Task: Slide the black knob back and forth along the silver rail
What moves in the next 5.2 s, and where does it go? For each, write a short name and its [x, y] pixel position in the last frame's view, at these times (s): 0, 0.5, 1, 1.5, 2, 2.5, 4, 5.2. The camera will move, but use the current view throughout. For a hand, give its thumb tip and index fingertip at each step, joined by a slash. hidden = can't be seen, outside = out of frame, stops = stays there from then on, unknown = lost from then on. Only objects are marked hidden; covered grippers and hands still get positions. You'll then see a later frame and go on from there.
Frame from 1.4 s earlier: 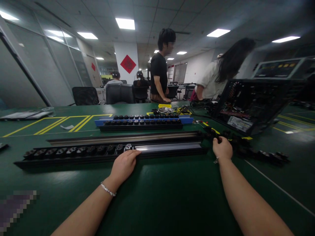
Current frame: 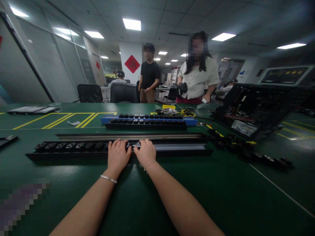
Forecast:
black knob module: [138, 145] [146, 145] [148, 145] [154, 144] [161, 144] [166, 144] [183, 144] [197, 144]
right hand: [136, 147]/[139, 144] [144, 146]/[145, 144] [147, 146]/[148, 144] [153, 146]/[154, 144] [160, 146]/[161, 144] [165, 145]/[165, 143] [181, 145]/[182, 141] [196, 145]/[198, 141]

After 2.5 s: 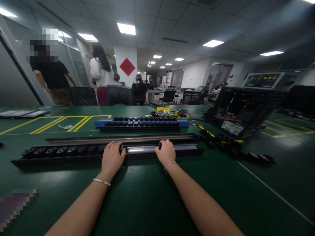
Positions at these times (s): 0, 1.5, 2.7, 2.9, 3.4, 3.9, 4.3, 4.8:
black knob module: [160, 145] [176, 144] [190, 144] [192, 144] [197, 143] [203, 143] [222, 149] [211, 143]
right hand: [159, 147]/[159, 144] [175, 146]/[175, 142] [188, 145]/[190, 141] [190, 145]/[192, 141] [195, 145]/[198, 141] [201, 144]/[204, 141] [218, 150]/[223, 148] [208, 146]/[211, 140]

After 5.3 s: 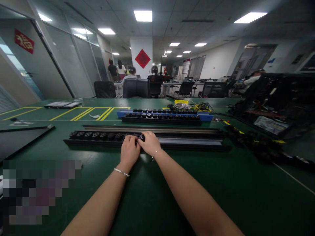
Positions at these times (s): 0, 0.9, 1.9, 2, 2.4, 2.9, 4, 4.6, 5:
black knob module: [141, 138] [143, 137] [152, 138] [152, 137] [158, 138] [159, 138] [172, 138] [178, 138] [181, 139]
right hand: [141, 139]/[142, 135] [142, 139]/[143, 136] [150, 139]/[152, 136] [151, 139]/[153, 137] [156, 139]/[159, 137] [158, 139]/[160, 138] [171, 139]/[172, 138] [177, 139]/[178, 139] [180, 139]/[183, 139]

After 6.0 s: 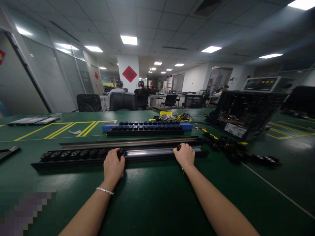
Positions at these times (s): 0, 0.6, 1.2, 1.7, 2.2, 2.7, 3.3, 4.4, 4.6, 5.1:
black knob module: [179, 147] [185, 147] [191, 148] [196, 148] [202, 147] [207, 146] [223, 152] hidden hidden hidden
right hand: [177, 149]/[179, 148] [183, 148]/[185, 147] [189, 148]/[192, 147] [193, 148]/[197, 147] [199, 147]/[202, 146] [204, 147]/[207, 146] [220, 152]/[224, 150] [193, 152]/[190, 154] stops

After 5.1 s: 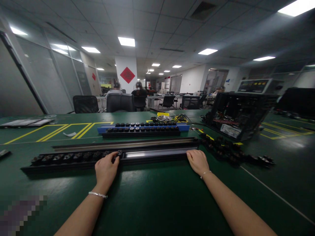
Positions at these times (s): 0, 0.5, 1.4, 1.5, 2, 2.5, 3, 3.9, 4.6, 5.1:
black knob module: [117, 155] [121, 155] [136, 153] [136, 152] [138, 152] [142, 152] [144, 151] [155, 150] [161, 149] [168, 149]
left hand: [117, 157]/[116, 153] [122, 158]/[117, 152] [132, 165]/[133, 157] [132, 166]/[134, 156] [132, 166]/[133, 156] [125, 164]/[132, 158] [127, 163]/[132, 158] stops
right hand: [188, 153]/[187, 155] [188, 153]/[186, 155] [170, 152]/[168, 148] [156, 153]/[155, 148] [136, 154]/[139, 151] [141, 153]/[144, 152] [144, 153]/[145, 151] [154, 152]/[155, 150] [161, 151]/[162, 150] [167, 150]/[168, 149]

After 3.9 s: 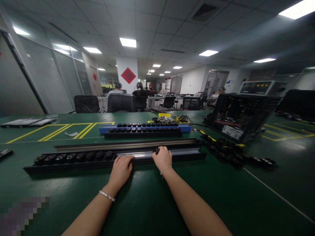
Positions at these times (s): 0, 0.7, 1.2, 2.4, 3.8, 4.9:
black knob module: [157, 151] [164, 150] [170, 150] [180, 150] [195, 149] [204, 148]
right hand: [156, 152]/[157, 151] [163, 152]/[164, 150] [169, 151]/[170, 150] [179, 151]/[180, 149] [194, 150]/[195, 148] [203, 149]/[204, 146]

